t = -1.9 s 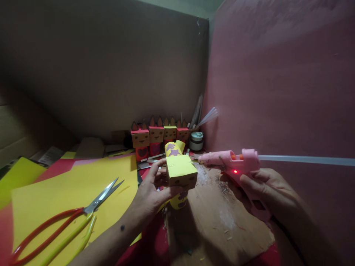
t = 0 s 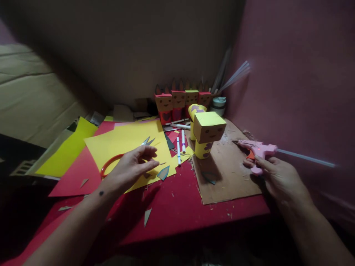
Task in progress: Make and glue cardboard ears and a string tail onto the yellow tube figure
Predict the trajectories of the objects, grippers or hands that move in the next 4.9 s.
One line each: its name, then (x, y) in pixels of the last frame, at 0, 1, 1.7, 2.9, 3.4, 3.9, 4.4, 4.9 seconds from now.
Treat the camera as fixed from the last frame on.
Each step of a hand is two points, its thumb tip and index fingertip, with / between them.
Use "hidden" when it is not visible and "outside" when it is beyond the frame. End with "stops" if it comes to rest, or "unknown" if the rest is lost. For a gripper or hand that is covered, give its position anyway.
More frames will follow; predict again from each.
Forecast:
pink hot glue gun: (257, 152) (275, 159) stops
pointed cardboard ear: (164, 174) (169, 155) (203, 92) (208, 105) stops
pointed cardboard ear: (210, 178) (215, 185) (249, 116) (219, 106) stops
left hand: (163, 159)/(160, 153) (171, 157)/(172, 161) (204, 99)/(204, 94) (207, 108)/(206, 107) stops
right hand: (252, 155)/(254, 154) (215, 177)/(213, 171) (249, 115)/(242, 118) (222, 104)/(214, 103) (220, 105)/(214, 104) (218, 105)/(212, 104) (218, 108)/(212, 104) (218, 110)/(214, 105)

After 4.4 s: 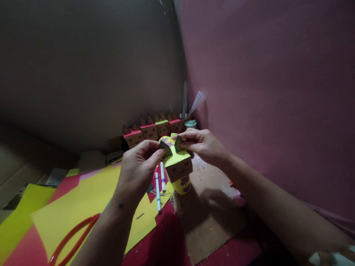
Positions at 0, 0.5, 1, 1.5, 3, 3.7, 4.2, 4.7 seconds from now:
left hand: (167, 149)/(167, 149) (168, 150)/(166, 149) (170, 151)/(165, 149) (168, 153)/(165, 153) (168, 151)/(165, 155) (168, 148)/(165, 154) (161, 144)/(162, 151) (171, 171)/(159, 136)
right hand: (179, 145)/(172, 143) (180, 147)/(174, 144) (178, 142)/(177, 142) (175, 143)/(178, 144) (179, 147)/(183, 146) (178, 140)/(182, 144) (180, 137)/(183, 141) unknown

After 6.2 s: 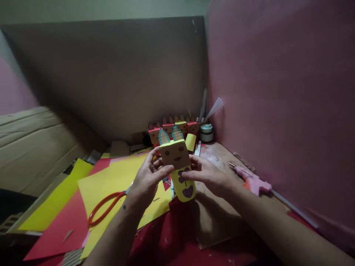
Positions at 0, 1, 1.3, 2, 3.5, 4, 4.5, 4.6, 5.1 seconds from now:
yellow tube figure with box head: (179, 164) (180, 157) (176, 160) (176, 160) (186, 161) stops
pointed cardboard ear: (164, 137) (167, 151) (161, 161) (162, 163) (176, 140) (180, 135) (186, 131) (184, 131) (182, 129)
pointed cardboard ear: (177, 134) (184, 147) (179, 156) (179, 158) (193, 139) (196, 135) (200, 133) (197, 132) (197, 131)
left hand: (174, 164)/(163, 147) (159, 162)/(156, 146) (161, 162)/(161, 161) (164, 164)/(165, 166) (149, 144)/(151, 145) (179, 170)/(180, 160) (191, 185)/(189, 170) (191, 185)/(188, 169) (191, 182)/(188, 174)
right hand: (180, 176)/(180, 163) (182, 186)/(185, 161) (180, 188)/(182, 163) (181, 190)/(181, 164) (187, 178)/(187, 158) (190, 174)/(187, 157) (193, 169)/(187, 158) stops

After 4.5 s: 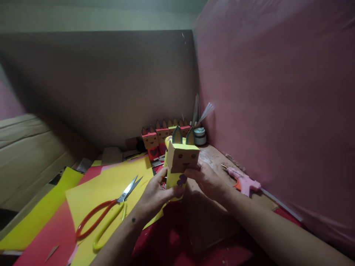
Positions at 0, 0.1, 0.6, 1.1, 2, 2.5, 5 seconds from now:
yellow tube figure with box head: (179, 164) (178, 164) (179, 164) (177, 163) (172, 154) (176, 160) (187, 168)
pointed cardboard ear: (177, 136) (175, 135) (173, 134) (174, 136) (192, 147) (194, 147) (198, 143)
left hand: (184, 189)/(181, 174) (183, 188)/(181, 173) (183, 185)/(180, 178) (182, 184)/(178, 169) (175, 179)/(168, 171) (170, 175)/(164, 162) (131, 151)/(128, 150)
right hand: (184, 172)/(179, 162) (186, 169)/(178, 161) (184, 170)/(180, 161) (183, 173)/(183, 157) (186, 171)/(189, 149) (199, 169)/(191, 144) unknown

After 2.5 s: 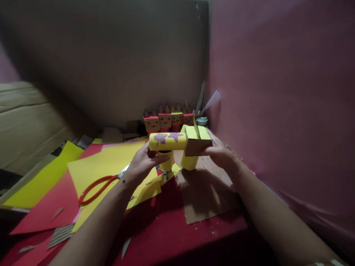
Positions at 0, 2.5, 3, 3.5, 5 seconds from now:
yellow tube figure with box head: (177, 143) (188, 153) stops
ball of black yarn: (141, 129) (141, 129) (128, 130) (101, 134) (156, 156)
left hand: (171, 156)/(165, 145) (131, 133)/(129, 132) unknown

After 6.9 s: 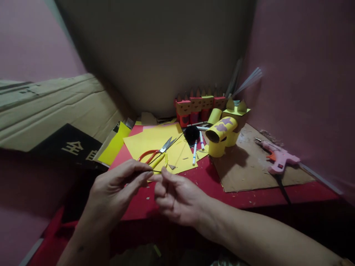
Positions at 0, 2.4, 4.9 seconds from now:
left hand: (151, 175)/(151, 173) (148, 189)/(145, 190) unknown
right hand: (162, 168)/(152, 177) (179, 137)/(177, 138) (255, 204)/(248, 197)

